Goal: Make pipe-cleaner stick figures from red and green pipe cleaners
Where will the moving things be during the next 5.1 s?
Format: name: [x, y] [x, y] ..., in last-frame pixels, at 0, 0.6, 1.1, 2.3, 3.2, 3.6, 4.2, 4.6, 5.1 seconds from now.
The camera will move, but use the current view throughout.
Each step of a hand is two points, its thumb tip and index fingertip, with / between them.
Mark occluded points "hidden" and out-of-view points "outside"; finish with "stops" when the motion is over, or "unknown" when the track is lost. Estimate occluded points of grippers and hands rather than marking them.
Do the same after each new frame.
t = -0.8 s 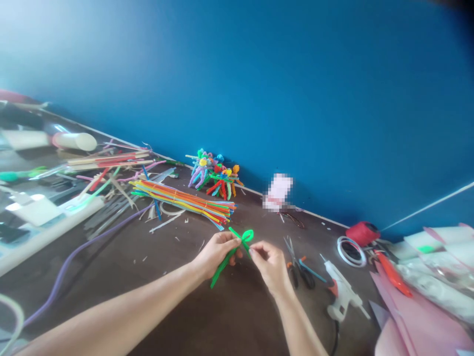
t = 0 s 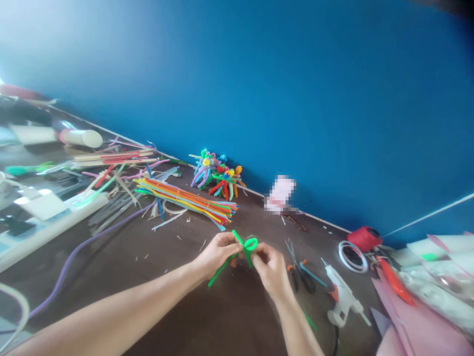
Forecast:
green pipe-cleaner stick figure: [245, 248] [246, 275] [232, 248] [233, 245] [231, 245] [235, 241] [234, 239] [242, 245] [246, 251]
left hand: [245, 244]/[242, 250] [240, 274]/[242, 280] [238, 242]/[235, 247] [236, 239]/[235, 240] [235, 239]/[232, 241] [237, 235]/[235, 236] [236, 236]/[233, 237] [243, 242]/[242, 245] [249, 252]/[252, 249]
right hand: [252, 253]/[249, 259] [251, 266]/[246, 270] [242, 243]/[237, 249] [242, 251]/[236, 252] [239, 255]/[233, 247] [248, 251]/[241, 242] [242, 248]/[244, 255] [244, 252]/[241, 254] [243, 256]/[241, 262]

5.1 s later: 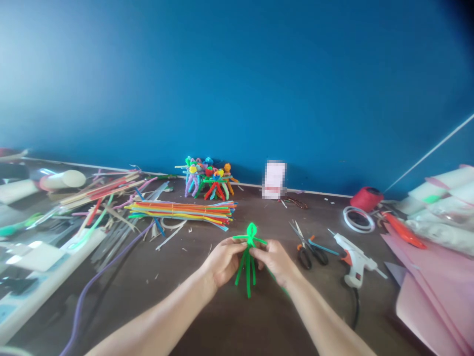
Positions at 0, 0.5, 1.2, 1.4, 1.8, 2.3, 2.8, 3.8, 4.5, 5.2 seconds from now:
right hand: [249, 250]/[249, 256] [252, 252]/[245, 247] [251, 254]/[245, 248] [253, 254]/[245, 246] [253, 256]/[246, 245] [252, 254]/[246, 244] [252, 255]/[246, 246] [252, 257]/[246, 249] [250, 249]/[254, 258] [251, 253]/[253, 255]

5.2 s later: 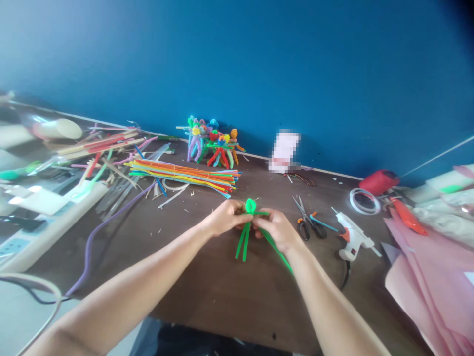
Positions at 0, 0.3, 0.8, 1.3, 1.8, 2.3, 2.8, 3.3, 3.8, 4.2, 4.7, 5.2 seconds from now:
green pipe-cleaner stick figure: [250, 215] [250, 222] [247, 226] [245, 222] [244, 213] [248, 210] [249, 212] [242, 204] [240, 202] [242, 202] [245, 205] [246, 207]
left hand: [256, 218]/[254, 218] [253, 223]/[248, 223] [243, 229]/[242, 236] [244, 222]/[242, 221] [243, 214]/[240, 211] [248, 209]/[242, 209] [250, 213]/[244, 212] [243, 202]/[235, 203] [241, 200]/[233, 201] [242, 201]/[234, 202] [245, 205]/[238, 205] [245, 209]/[240, 208]
right hand: [253, 220]/[255, 222] [252, 226]/[255, 229] [257, 231]/[256, 235] [281, 215]/[275, 210] [299, 202]/[291, 189] [263, 204]/[267, 216] [257, 208]/[257, 208] [284, 196]/[274, 198] [268, 208]/[265, 203] [270, 203]/[268, 200] [275, 203]/[276, 195] [274, 202]/[272, 199]

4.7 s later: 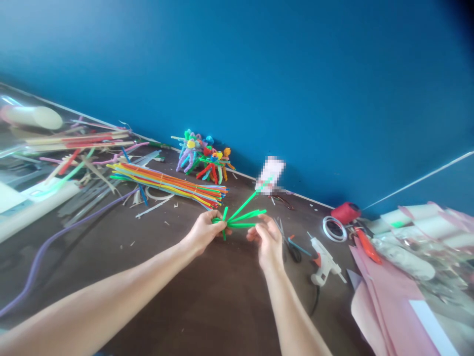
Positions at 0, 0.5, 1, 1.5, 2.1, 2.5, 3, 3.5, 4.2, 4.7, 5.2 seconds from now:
green pipe-cleaner stick figure: [229, 222] [230, 225] [229, 224] [228, 224] [229, 228] [229, 228] [229, 229] [228, 227] [227, 228] [227, 226] [228, 239]
left hand: [229, 223]/[222, 222] [229, 227]/[224, 225] [230, 225]/[222, 223] [229, 223]/[221, 222] [231, 228]/[224, 227] [227, 228]/[221, 223] [227, 229]/[221, 225] [227, 227]/[220, 223] [227, 227]/[221, 223] [227, 226]/[221, 224] [229, 239]/[226, 236]
right hand: [258, 224]/[260, 216] [258, 222]/[256, 219] [255, 223]/[254, 220] [265, 218]/[262, 217] [261, 223]/[257, 214] [262, 226]/[255, 224] [267, 228]/[260, 231] [259, 233]/[260, 235] [257, 233]/[257, 232] [254, 232]/[254, 229] [258, 228]/[253, 225]

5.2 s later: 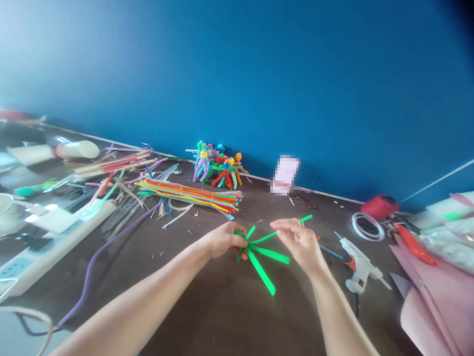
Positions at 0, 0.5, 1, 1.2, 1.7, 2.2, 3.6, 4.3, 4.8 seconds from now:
green pipe-cleaner stick figure: [249, 245] [252, 237] [254, 241] [256, 244] [249, 227] [255, 233] [258, 238] [258, 238] [263, 236]
white hot glue gun: [361, 264] [361, 264] [361, 264] [361, 264] [361, 264] [354, 259] [297, 230] [350, 262] [350, 262]
left hand: [250, 245]/[246, 242] [252, 236]/[253, 238] [252, 241]/[254, 242] [253, 244]/[255, 245] [247, 226]/[243, 226] [253, 231]/[251, 236] [256, 236]/[255, 243] [256, 236]/[256, 243] [261, 235]/[261, 239]
right hand: [278, 231]/[272, 229] [257, 244]/[253, 236] [257, 242]/[254, 238] [257, 240]/[254, 241] [333, 236]/[337, 242] [357, 272]/[359, 279] [310, 248]/[311, 248] [305, 245]/[297, 233] [265, 235]/[258, 232]

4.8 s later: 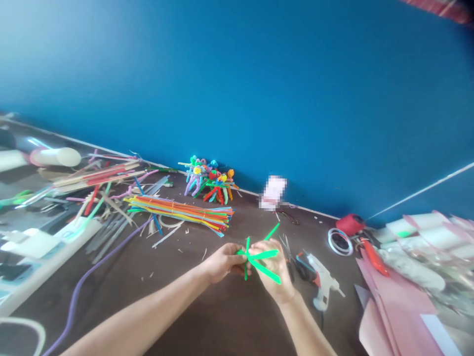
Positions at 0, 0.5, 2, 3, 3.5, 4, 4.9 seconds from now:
green pipe-cleaner stick figure: [251, 258] [257, 248] [251, 248] [252, 253] [257, 273] [255, 257] [254, 255]
left hand: [250, 258]/[249, 261] [258, 247]/[256, 250] [249, 247]/[247, 251] [247, 257]/[250, 256] [256, 274]/[255, 276] [256, 254]/[251, 255] [252, 258]/[251, 257]
right hand: [253, 256]/[247, 253] [261, 250]/[258, 262] [250, 250]/[249, 254] [260, 256]/[254, 258] [259, 268]/[259, 276] [256, 257]/[253, 268] [256, 253]/[257, 261]

